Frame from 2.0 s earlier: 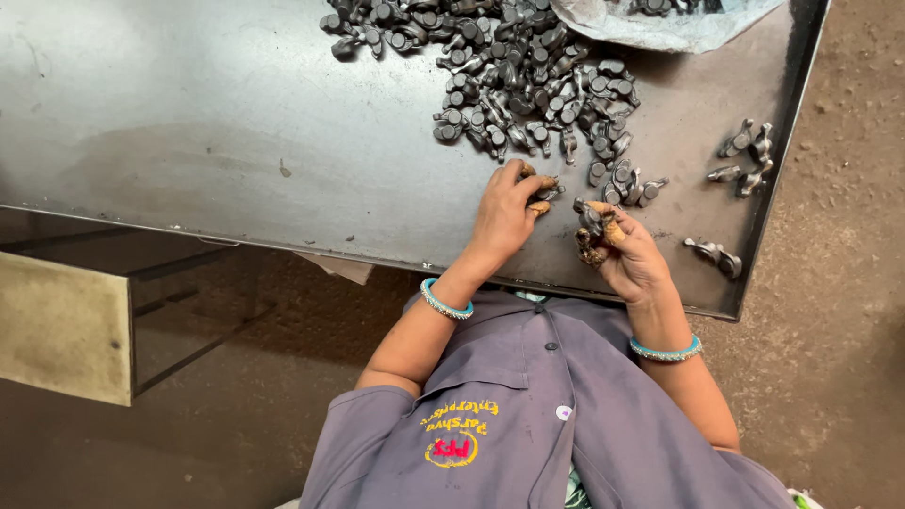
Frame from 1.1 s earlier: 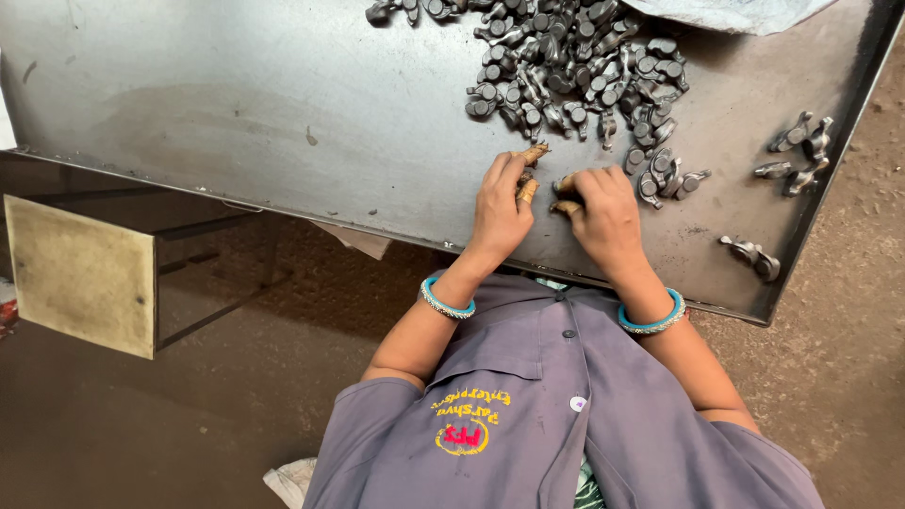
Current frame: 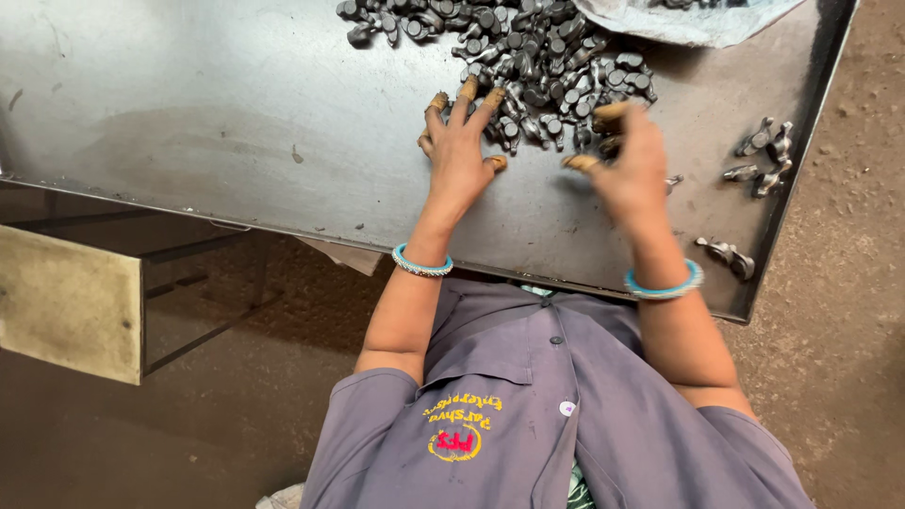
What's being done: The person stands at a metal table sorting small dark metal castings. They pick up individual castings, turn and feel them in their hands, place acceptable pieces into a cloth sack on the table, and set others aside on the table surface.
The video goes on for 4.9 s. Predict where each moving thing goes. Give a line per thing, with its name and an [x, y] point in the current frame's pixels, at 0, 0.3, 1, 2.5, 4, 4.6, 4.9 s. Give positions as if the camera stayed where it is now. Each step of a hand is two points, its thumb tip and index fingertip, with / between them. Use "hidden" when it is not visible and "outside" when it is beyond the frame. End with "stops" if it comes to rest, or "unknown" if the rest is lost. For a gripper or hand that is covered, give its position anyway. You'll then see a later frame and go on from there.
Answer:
dark metal casting: [583, 136] [581, 155] [663, 34] hidden hidden hidden hidden
dark metal casting: hidden hidden [552, 196] [566, 196] [554, 206] [632, 54] hidden
left hand: [499, 164]/[498, 98] [496, 170]/[500, 115] [544, 226]/[538, 173] [528, 201]/[526, 174] [544, 195]/[551, 189] [601, 129]/[579, 55] [587, 170]/[581, 127]
right hand: [569, 153]/[603, 111] [590, 160]/[601, 147] [615, 153]/[636, 125] [580, 214]/[576, 204] [568, 205]/[563, 194] [608, 216]/[612, 191] [605, 225]/[603, 213]

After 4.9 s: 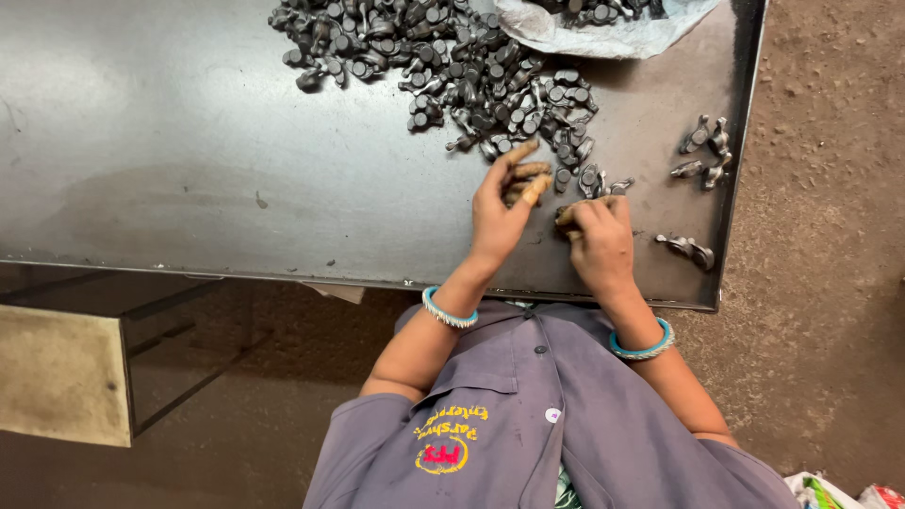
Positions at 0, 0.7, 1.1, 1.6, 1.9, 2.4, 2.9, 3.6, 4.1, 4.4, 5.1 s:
dark metal casting: [563, 180] [563, 180] [563, 180] [568, 177] [556, 209] [558, 235] [585, 228] hidden hidden hidden hidden
dark metal casting: hidden [593, 179] [593, 179] [593, 179] [593, 179] [593, 179] [593, 179] [569, 214] [583, 219] [573, 227] hidden
dark metal casting: hidden hidden hidden hidden hidden [605, 194] [605, 194] hidden hidden hidden [592, 239]
left hand: [546, 183]/[535, 142] [552, 244]/[550, 232] [547, 236]/[546, 232] [513, 224]/[494, 187] [513, 237]/[495, 183] [510, 234]/[502, 181] stops
right hand: [572, 231]/[569, 221] [600, 238]/[601, 218] [580, 237]/[582, 225] [554, 188]/[571, 159] [549, 229]/[553, 211] [552, 248]/[570, 232] [597, 225]/[583, 219] [560, 226]/[580, 198] [589, 225]/[605, 205] [584, 235]/[583, 217] [583, 252]/[610, 222]

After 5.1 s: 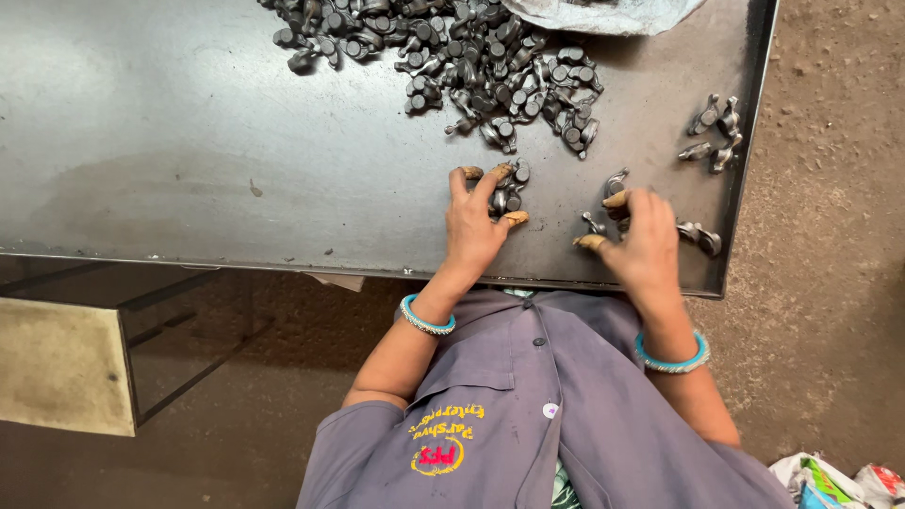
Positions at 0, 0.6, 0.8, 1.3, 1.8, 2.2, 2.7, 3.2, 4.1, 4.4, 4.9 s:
dark metal casting: [615, 184] [615, 184] [615, 184] [618, 190] [617, 191] [573, 215] hidden hidden hidden hidden hidden
dark metal casting: [520, 173] [520, 173] [520, 173] [520, 173] [520, 173] [520, 173] [549, 191] [596, 207] hidden hidden hidden
dark metal casting: [512, 202] [544, 198] [544, 202] [544, 202] [544, 202] [544, 202] [544, 202] [544, 202] [553, 210] [581, 209] [569, 176]
left hand: [512, 216]/[503, 169] [523, 216]/[510, 180] [523, 212]/[508, 180] [532, 213]/[515, 179] [530, 217]/[513, 182] [525, 221]/[509, 175] [519, 226]/[505, 175] [523, 226]/[513, 174] [506, 213]/[509, 170] stops
right hand: [586, 238]/[614, 207] [619, 215]/[611, 202] [600, 228]/[594, 216] [597, 199]/[630, 180] [635, 188]/[618, 181] [577, 211]/[575, 189] [564, 200]/[554, 167] [612, 204]/[599, 192] [550, 224]/[554, 194] [589, 217]/[600, 191] [567, 189]/[577, 156]

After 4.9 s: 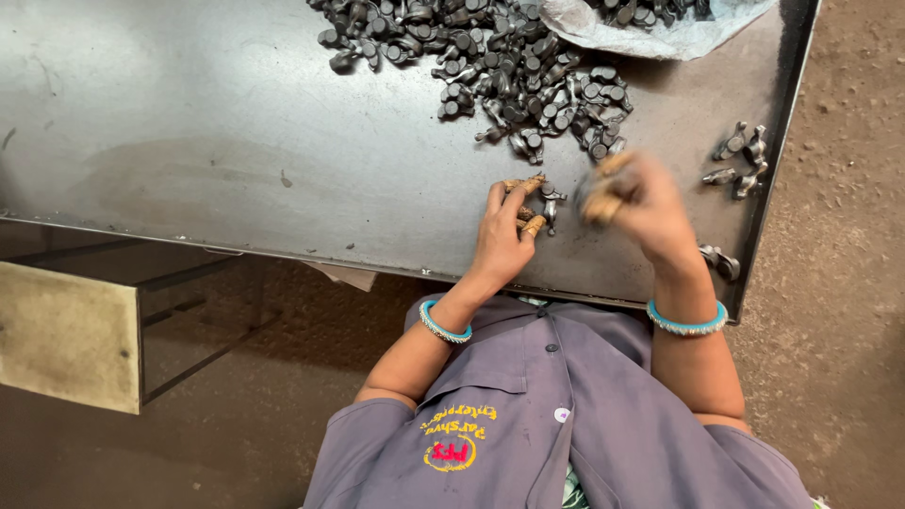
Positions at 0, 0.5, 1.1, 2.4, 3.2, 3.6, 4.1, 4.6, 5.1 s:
dark metal casting: hidden hidden hidden hidden [593, 210] [593, 227] [597, 165] hidden hidden
dark metal casting: hidden hidden hidden [527, 163] [526, 191] [551, 213] [552, 212] [562, 201] [555, 218]
dark metal casting: hidden hidden hidden [506, 182] [514, 213] [542, 227] [544, 222] [544, 222] [550, 217]
left hand: [530, 226]/[533, 181] [525, 219]/[527, 181] [553, 224]/[547, 198] [510, 213]/[509, 155] [522, 230]/[521, 182] [550, 246]/[549, 197] [535, 243]/[523, 208] [536, 227]/[528, 188] [547, 230]/[541, 218]
right hand: [590, 202]/[602, 171] [569, 195]/[576, 181] [582, 213]/[584, 194] [579, 228]/[575, 214] [596, 220]/[614, 188] [601, 237]/[602, 215] [569, 182]/[579, 158] [583, 198]/[591, 181] [576, 219]/[577, 213]

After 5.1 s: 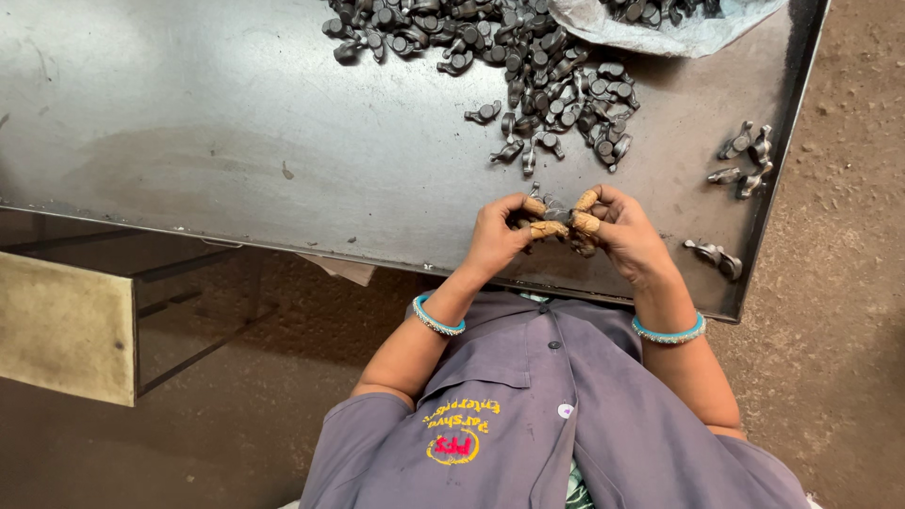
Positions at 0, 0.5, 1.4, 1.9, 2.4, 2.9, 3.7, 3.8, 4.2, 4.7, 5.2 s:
dark metal casting: hidden [543, 225] [542, 224] [541, 224] [599, 215] [590, 232] hidden hidden hidden hidden hidden
dark metal casting: hidden hidden hidden hidden [532, 175] [559, 194] [567, 206] [569, 210] [563, 213] hidden hidden
dark metal casting: [529, 158] [529, 158] [529, 158] [529, 158] [544, 166] [558, 171] [558, 171] [558, 171] [558, 171] [559, 170] [589, 198]
left hand: [550, 227]/[544, 214] [523, 208]/[520, 184] [544, 225]/[530, 207] [514, 201]/[496, 140] [528, 202]/[524, 166] [534, 218]/[538, 187] [551, 223]/[550, 190] [558, 225]/[557, 196] [555, 224]/[550, 204] [523, 162]/[523, 110] [518, 176]/[526, 140]
right hand: [579, 216]/[579, 210] [572, 217]/[578, 193] [580, 216]/[585, 194] [534, 235]/[542, 209] [615, 220]/[613, 196] [595, 234]/[591, 223] [589, 203]/[593, 193] [596, 202]/[598, 197] [583, 211]/[592, 202] [554, 187]/[567, 155] [605, 196]/[598, 180]

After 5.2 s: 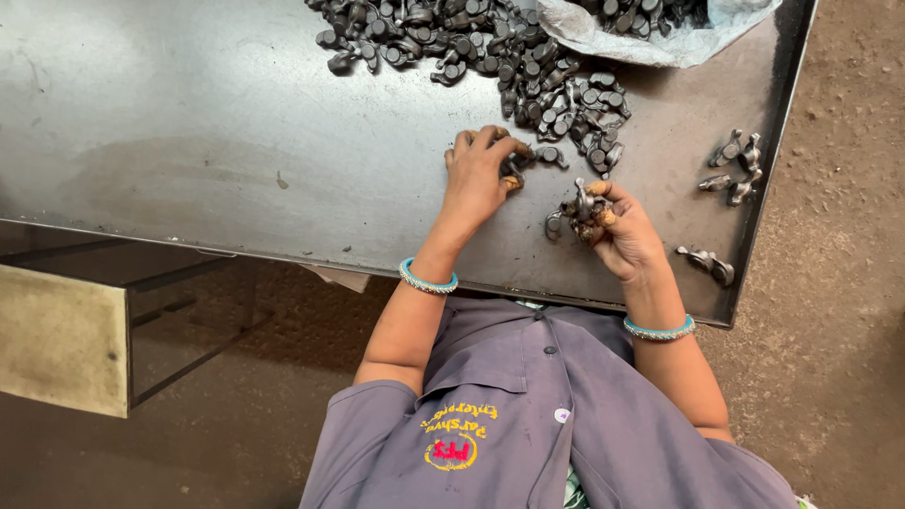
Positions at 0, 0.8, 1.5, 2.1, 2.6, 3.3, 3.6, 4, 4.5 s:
dark metal casting: [553, 225] [556, 221] [601, 221] [630, 63] hidden hidden hidden hidden hidden
dark metal casting: [515, 163] [537, 212] [535, 207] [535, 207] [563, 211] [571, 213] hidden hidden hidden
dark metal casting: hidden [518, 220] [522, 223] [522, 223] [522, 223] [522, 223] [541, 220] [552, 222] [551, 209]
left hand: [512, 184]/[520, 148] [507, 231]/[516, 197] [507, 231]/[516, 199] [513, 237]/[511, 193] [505, 234]/[500, 191] [522, 233]/[522, 193] [505, 232]/[503, 194] [544, 236]/[542, 210] [547, 234]/[536, 204]
right hand: [598, 204]/[591, 188] [540, 242]/[565, 207] [610, 227]/[599, 209] [595, 193]/[613, 158] [567, 221]/[580, 198] [591, 216]/[594, 191] [550, 230]/[554, 211] [581, 217]/[584, 207] [578, 206]/[588, 193]

